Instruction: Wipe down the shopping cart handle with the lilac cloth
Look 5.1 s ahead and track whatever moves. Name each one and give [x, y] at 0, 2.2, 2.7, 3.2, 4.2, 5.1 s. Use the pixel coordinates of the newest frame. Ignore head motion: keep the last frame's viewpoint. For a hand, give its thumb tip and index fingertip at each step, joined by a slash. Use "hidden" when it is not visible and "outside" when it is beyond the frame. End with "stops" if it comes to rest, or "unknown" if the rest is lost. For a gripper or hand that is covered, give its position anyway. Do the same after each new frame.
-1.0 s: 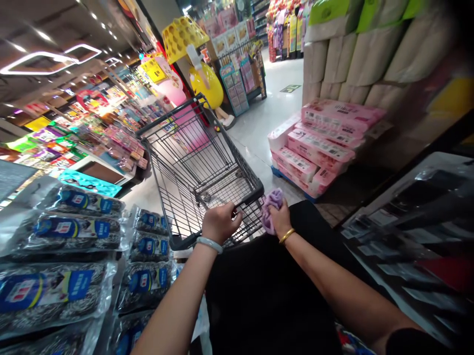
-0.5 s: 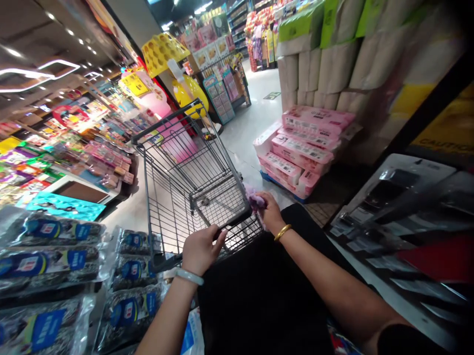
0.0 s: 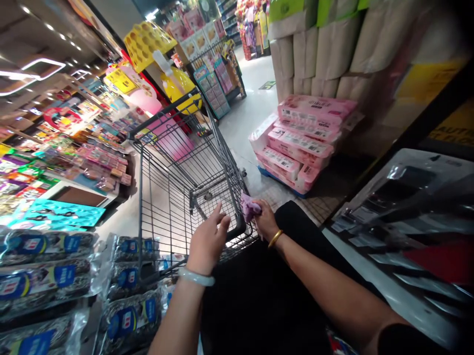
black wire shopping cart: [189, 189] [190, 177] [191, 172] [190, 170] [189, 173] [187, 177]
lilac cloth: [250, 207] [234, 183] [228, 168] [224, 158] [234, 177] [240, 198]
left hand: [227, 215]/[221, 204] [225, 179]/[217, 165] [225, 179]/[218, 165] [224, 181]/[217, 166] [227, 179]/[214, 163] [237, 181]/[234, 166]
right hand: [251, 209]/[248, 205] [235, 186]/[231, 177] [229, 175]/[226, 166] [228, 168]/[224, 156] [232, 181]/[229, 173] [239, 199]/[237, 190]

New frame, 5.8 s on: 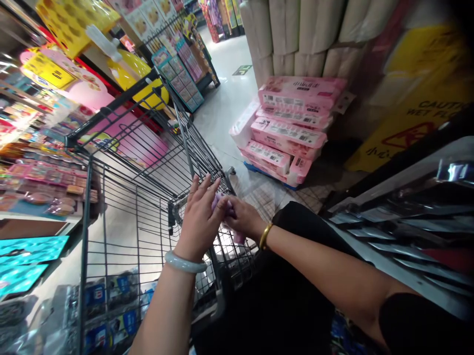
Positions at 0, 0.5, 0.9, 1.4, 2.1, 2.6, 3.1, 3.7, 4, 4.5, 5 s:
black wire shopping cart: [150, 205] [151, 202] [149, 203] [148, 204] [145, 200] [142, 200] [148, 195] [159, 193] [162, 189] [161, 184] [159, 191]
lilac cloth: [227, 211] [228, 206] [228, 208] [228, 212] [223, 214] [218, 205] [216, 196] [216, 191] [221, 187] [222, 186] [229, 205]
left hand: [226, 197]/[220, 180] [227, 197]/[220, 180] [227, 197]/[221, 181] [228, 196]/[223, 178] [227, 198]/[218, 175] [227, 209]/[218, 177] [232, 222]/[221, 185] [225, 206]/[205, 172] [226, 193]/[208, 165] [226, 203]/[213, 165] [225, 203]/[214, 168]
right hand: [226, 216]/[224, 201] [226, 213]/[222, 198] [222, 217]/[220, 201] [224, 218]/[220, 200] [222, 220]/[217, 203] [218, 214]/[215, 203] [220, 208]/[216, 193] [218, 205]/[216, 193] [219, 197]/[219, 189] [223, 196]/[221, 184] [226, 208]/[225, 198]

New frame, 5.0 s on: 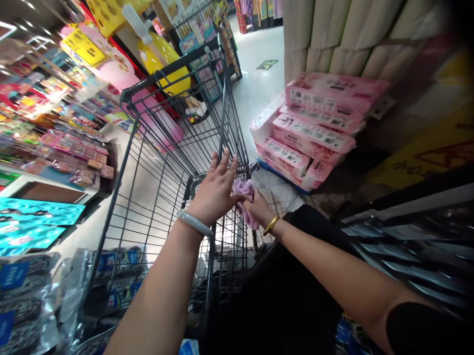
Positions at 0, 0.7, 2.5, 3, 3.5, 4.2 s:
black wire shopping cart: [184, 173] [158, 226] [138, 289] [141, 297] [135, 296] [154, 245]
lilac cloth: [245, 197] [244, 272] hidden hidden [181, 273] [161, 297]
left hand: [245, 194]/[239, 157] [231, 345]/[198, 294] [191, 326]/[185, 287] [195, 323]/[177, 289] [192, 333]/[194, 311] [173, 340]/[177, 338]
right hand: [242, 200]/[242, 190] [240, 280]/[235, 259] unknown

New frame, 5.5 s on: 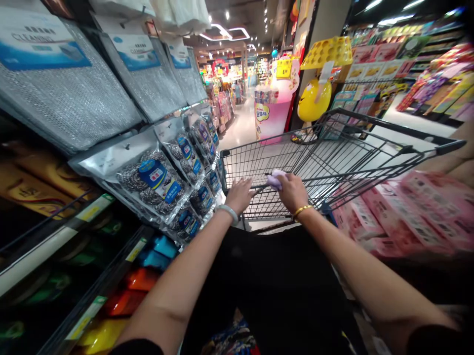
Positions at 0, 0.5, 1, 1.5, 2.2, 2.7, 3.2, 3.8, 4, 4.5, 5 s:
lilac cloth: [276, 179] [267, 187] [279, 192] [284, 192] [300, 192] [302, 187] [305, 191] [308, 180] [301, 194] [328, 186] [335, 197]
left hand: [253, 190]/[253, 180] [260, 196]/[258, 186] [254, 194]/[256, 185] [263, 190]/[262, 180] [274, 192]/[274, 186] [269, 189]/[268, 183] [286, 186]/[285, 174] [292, 192]/[291, 181] stops
right hand: [280, 188]/[274, 177] [279, 198]/[270, 191] [284, 202]/[280, 193] [292, 204]/[284, 194] [308, 202]/[300, 192] [307, 199]/[300, 188] [313, 202]/[304, 191] [314, 198]/[304, 187] [313, 201]/[302, 193] [330, 203]/[324, 193] [347, 206]/[338, 195]

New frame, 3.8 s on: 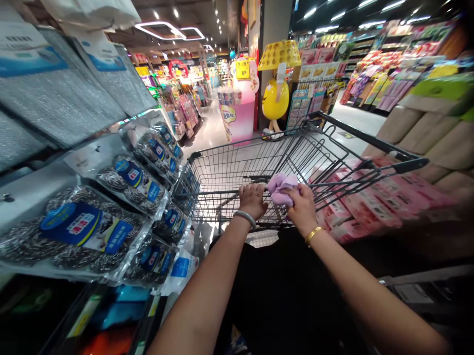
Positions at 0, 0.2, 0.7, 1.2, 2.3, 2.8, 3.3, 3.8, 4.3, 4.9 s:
black wire shopping cart: [274, 174] [279, 177] [279, 172] [269, 176] [273, 176] [272, 174] [268, 175] [273, 173] [271, 173] [263, 173]
lilac cloth: [281, 188] [277, 203] [301, 190] [308, 201] [267, 209] [249, 205] [259, 206] [269, 194] [272, 194] [240, 193]
left hand: [268, 203]/[265, 191] [269, 203]/[266, 193] [268, 203]/[266, 192] [269, 202]/[265, 192] [242, 204]/[241, 189] [240, 205]/[241, 193] [239, 209]/[241, 193] [240, 209]/[241, 193] [240, 211]/[241, 194] [232, 199]/[232, 202]
right hand: [290, 206]/[279, 196] [290, 209]/[278, 202] [305, 208]/[298, 198] [320, 208]/[311, 198] [261, 213]/[262, 204] [249, 217]/[246, 208] [262, 212]/[258, 204] [273, 208]/[271, 198] [279, 203]/[272, 193] [242, 195]/[237, 193]

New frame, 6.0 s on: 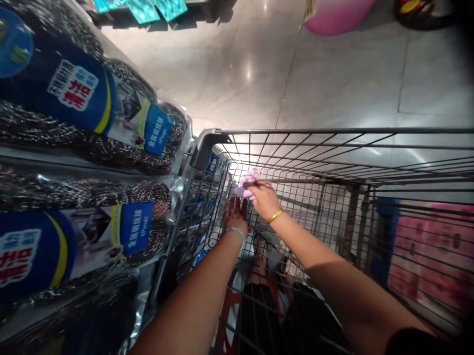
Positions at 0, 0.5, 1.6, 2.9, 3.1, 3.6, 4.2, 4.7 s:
black wire shopping cart: [304, 222] [304, 222] [304, 222] [300, 217] [300, 217] [297, 219] stops
lilac cloth: [248, 184] [262, 182] [301, 192] [303, 202] [271, 214] [263, 216] [237, 208] [235, 236]
left hand: [251, 231]/[244, 201] [252, 231]/[242, 195] [265, 222]/[257, 187] [263, 221]/[256, 185] [263, 222]/[257, 186] [250, 227]/[249, 192] [232, 231]/[235, 205] [225, 236]/[230, 219]
right hand: [256, 194]/[248, 188] [269, 186]/[260, 183] [305, 207]/[295, 199] [304, 216]/[294, 208] [281, 222]/[272, 219] [270, 223]/[263, 222] [245, 212]/[240, 208] [237, 251]/[230, 246]

